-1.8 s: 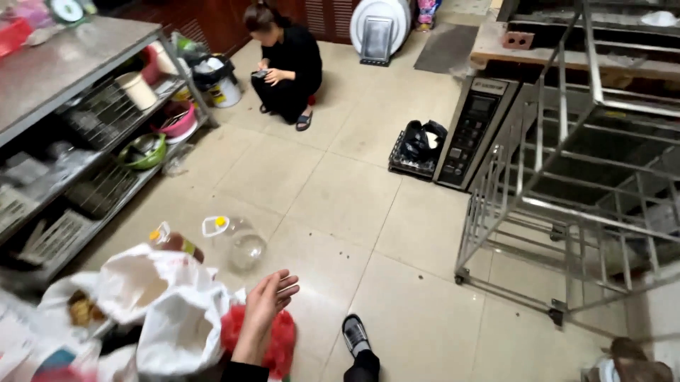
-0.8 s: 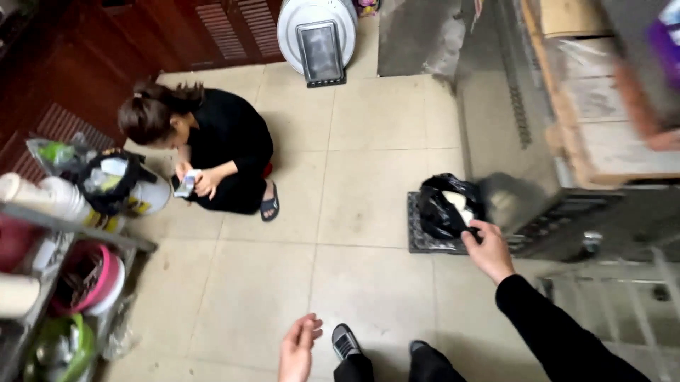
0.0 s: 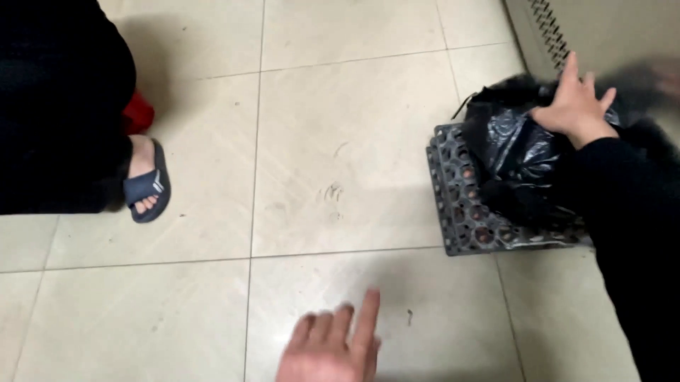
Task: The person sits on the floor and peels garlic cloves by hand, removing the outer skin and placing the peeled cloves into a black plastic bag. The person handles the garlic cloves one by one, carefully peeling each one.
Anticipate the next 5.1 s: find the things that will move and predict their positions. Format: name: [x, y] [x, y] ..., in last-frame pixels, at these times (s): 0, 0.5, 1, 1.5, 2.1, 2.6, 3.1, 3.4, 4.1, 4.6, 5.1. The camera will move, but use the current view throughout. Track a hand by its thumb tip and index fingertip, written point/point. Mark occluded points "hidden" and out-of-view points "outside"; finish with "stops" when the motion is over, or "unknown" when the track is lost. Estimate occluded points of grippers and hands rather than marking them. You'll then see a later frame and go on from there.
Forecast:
black plastic bag: [531, 149] [564, 114] [456, 146] [325, 323] [338, 270] [340, 260] [321, 275] [317, 269] [333, 268] [340, 254] [340, 261]
left hand: [375, 342]/[375, 304] outside/[485, 344] outside/[594, 322] [343, 270]/[324, 215] [332, 245]/[331, 242] [330, 266]/[326, 263] [297, 306]/[301, 269] [261, 276]/[261, 236] [310, 260]/[312, 229] [322, 251]/[322, 244] [334, 250]/[332, 247]
right hand: [533, 114]/[569, 56] [666, 30]/outside outside [309, 219]/[306, 216] [360, 242]/[346, 230] [361, 259]/[360, 255] [341, 294]/[338, 278] [362, 280]/[354, 262] [365, 261]/[369, 257] [379, 228]/[388, 222] [374, 234]/[380, 227]

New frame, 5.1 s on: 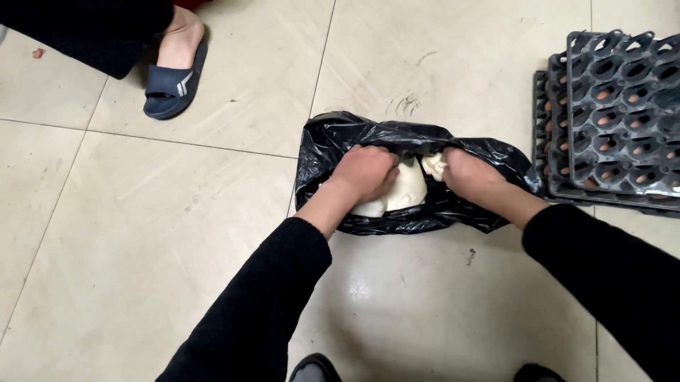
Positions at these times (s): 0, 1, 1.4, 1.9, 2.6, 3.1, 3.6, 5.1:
black plastic bag: [409, 178] [408, 186] [435, 208] stops
small white piece of dough: hidden [433, 176] [454, 125] [454, 119] [450, 130] [406, 101] [437, 128] [459, 101]
left hand: [396, 172]/[392, 171] [416, 176]/[410, 172] [445, 152]/[446, 140] [451, 126]/[456, 105] [447, 130]/[458, 116] [397, 99]/[408, 92] [434, 132]/[443, 120] [458, 92]/[451, 93]
right hand: [440, 170]/[446, 166] [432, 168]/[436, 181] [460, 116]/[446, 122] [461, 119]/[458, 96] [448, 128]/[433, 118] [458, 126]/[442, 155] [443, 130]/[425, 120] [463, 108]/[453, 104]

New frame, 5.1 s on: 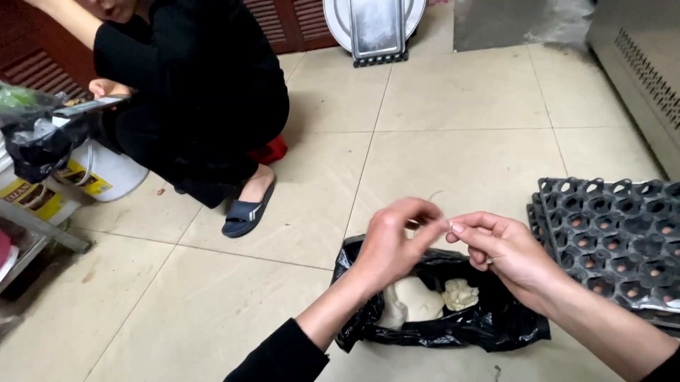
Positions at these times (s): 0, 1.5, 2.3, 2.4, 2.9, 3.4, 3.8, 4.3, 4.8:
small white piece of dough: [446, 224] [443, 227] [446, 235] [444, 233] [447, 232] stops
left hand: [439, 218]/[437, 218] [445, 228]/[445, 205] [442, 236]/[451, 226] [438, 233]/[447, 227] [439, 232]/[443, 234] [443, 230]/[445, 227] [445, 235]/[452, 234] stops

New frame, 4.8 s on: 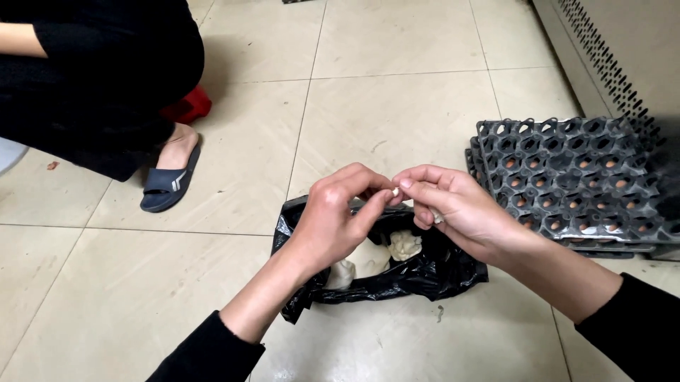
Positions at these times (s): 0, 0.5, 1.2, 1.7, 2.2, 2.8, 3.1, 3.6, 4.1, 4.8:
left hand: [390, 193]/[396, 192] [388, 191]/[400, 189] [392, 193]/[391, 190] [391, 191]/[392, 189] [388, 187]/[392, 186] [387, 185]/[392, 187] [386, 184]/[389, 184] [387, 185]/[390, 184] [383, 185]/[387, 185] [371, 215]/[361, 237]
right hand: [403, 184]/[394, 180] [402, 186]/[393, 177] [402, 192]/[394, 173] [402, 190]/[392, 174] [401, 191]/[391, 174] [401, 186]/[390, 175] [398, 189]/[389, 171] [400, 185]/[392, 169] [396, 191]/[388, 174] [404, 227]/[396, 225]

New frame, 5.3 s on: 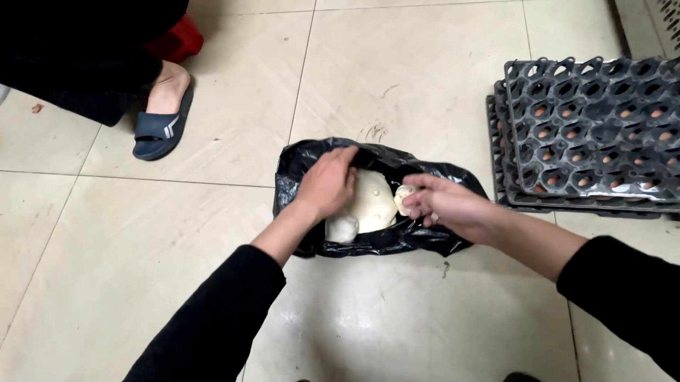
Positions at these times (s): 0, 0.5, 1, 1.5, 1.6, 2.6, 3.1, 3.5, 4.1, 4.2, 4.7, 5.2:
black plastic bag: [374, 199] [374, 178] [373, 192] stops
small white piece of dough: hidden hidden [415, 182] [393, 134] [374, 143] [343, 122] [352, 117] [372, 147] [379, 157] [388, 155] stops
left hand: [352, 172]/[356, 151] [318, 166]/[334, 132] [372, 153]/[377, 153] [380, 141]/[389, 112] [368, 147]/[375, 122] [337, 122]/[344, 111] [344, 117]/[353, 109] [364, 147]/[373, 137] [377, 159]/[385, 149] [382, 158]/[391, 148] [378, 152]/[385, 148] [382, 147]/[386, 142]
right hand: [422, 210]/[411, 182] [446, 169]/[444, 124] [418, 181]/[409, 168] [408, 131]/[397, 115] [385, 141]/[369, 126] [413, 151]/[384, 155] [390, 141]/[378, 138] [377, 145]/[370, 145] [382, 160]/[380, 154] [389, 159]/[388, 153] [388, 158]/[386, 149] [391, 155]/[383, 149]

